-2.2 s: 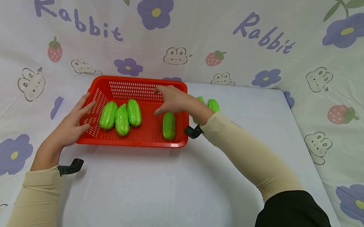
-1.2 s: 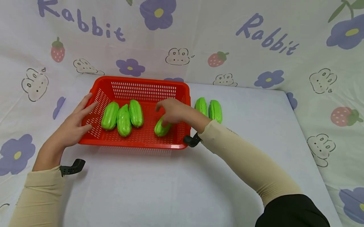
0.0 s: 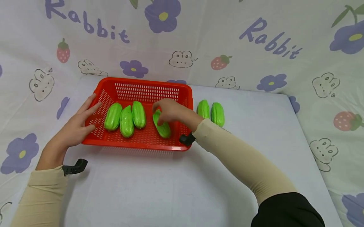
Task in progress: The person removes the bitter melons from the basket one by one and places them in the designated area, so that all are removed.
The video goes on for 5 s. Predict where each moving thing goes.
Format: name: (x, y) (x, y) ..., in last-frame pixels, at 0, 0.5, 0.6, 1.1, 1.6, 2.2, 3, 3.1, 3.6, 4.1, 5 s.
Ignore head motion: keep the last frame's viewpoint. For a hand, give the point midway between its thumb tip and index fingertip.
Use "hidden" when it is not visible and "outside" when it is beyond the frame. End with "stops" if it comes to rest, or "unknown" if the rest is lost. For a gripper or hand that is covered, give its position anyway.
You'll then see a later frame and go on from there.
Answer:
green bitter melon: (162, 125) (161, 126) (161, 126) (162, 121) (165, 115) (168, 110) (176, 107) (178, 106) (188, 103) (198, 104) (221, 102)
right hand: (161, 118) (161, 120) (160, 120) (162, 116) (165, 111) (170, 105) (178, 101) (179, 101) (189, 97) (199, 99) (219, 97)

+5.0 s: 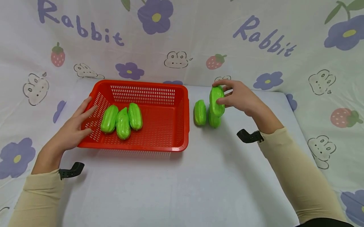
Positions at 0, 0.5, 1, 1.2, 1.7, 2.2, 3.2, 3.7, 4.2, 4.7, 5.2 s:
green bitter melon: (217, 102) (227, 104) (232, 114) (233, 115) (229, 118) stops
right hand: (215, 96) (223, 98) (228, 104) (228, 106) (225, 108) (224, 110) (225, 110) (227, 106) (228, 95) (214, 87) (198, 85)

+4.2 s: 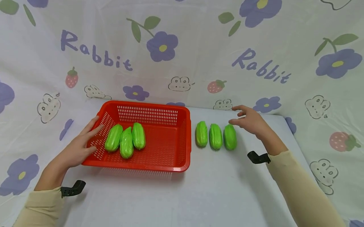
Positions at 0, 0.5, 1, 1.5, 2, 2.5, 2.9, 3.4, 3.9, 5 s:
right hand: (229, 115) (214, 107) (200, 105) (183, 106) (168, 107) (157, 113) (154, 117) (149, 120) (146, 124) (143, 130)

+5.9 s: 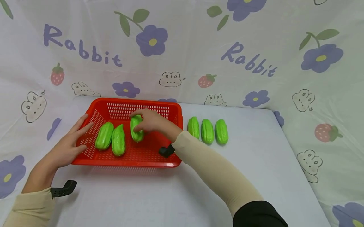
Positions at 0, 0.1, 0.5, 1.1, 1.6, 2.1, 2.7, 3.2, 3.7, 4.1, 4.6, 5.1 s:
green bitter melon: (137, 129) (138, 128) (143, 126) (152, 124) (160, 122) (169, 121) (181, 124) (190, 126) (195, 133) (199, 138) (197, 151) (196, 157)
right hand: (140, 123) (141, 123) (146, 120) (154, 118) (162, 116) (170, 114) (181, 117) (188, 120) (194, 126) (198, 131) (195, 143) (194, 148)

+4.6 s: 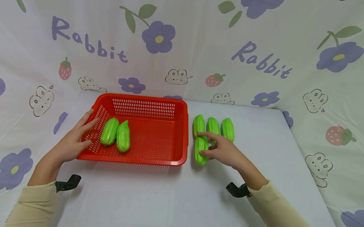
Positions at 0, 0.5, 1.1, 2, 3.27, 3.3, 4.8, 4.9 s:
green bitter melon: (201, 151) (200, 157) (200, 160) (197, 161) (194, 173) stops
right hand: (200, 142) (199, 147) (199, 151) (201, 150) (205, 120) (204, 118) (144, 112) (142, 113)

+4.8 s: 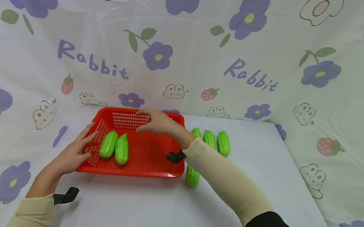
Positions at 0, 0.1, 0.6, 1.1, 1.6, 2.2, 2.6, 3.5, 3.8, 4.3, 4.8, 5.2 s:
green bitter melon with pointed tip: (122, 150) (122, 150) (122, 150) (122, 150) (122, 151) (123, 151) (123, 150) (127, 148) (129, 146) (131, 143) (134, 139) (138, 137)
right hand: (143, 123) (141, 123) (135, 128) (130, 135) (126, 139) (125, 143) (128, 145) (132, 142) (134, 140) (136, 138) (139, 133) (143, 131)

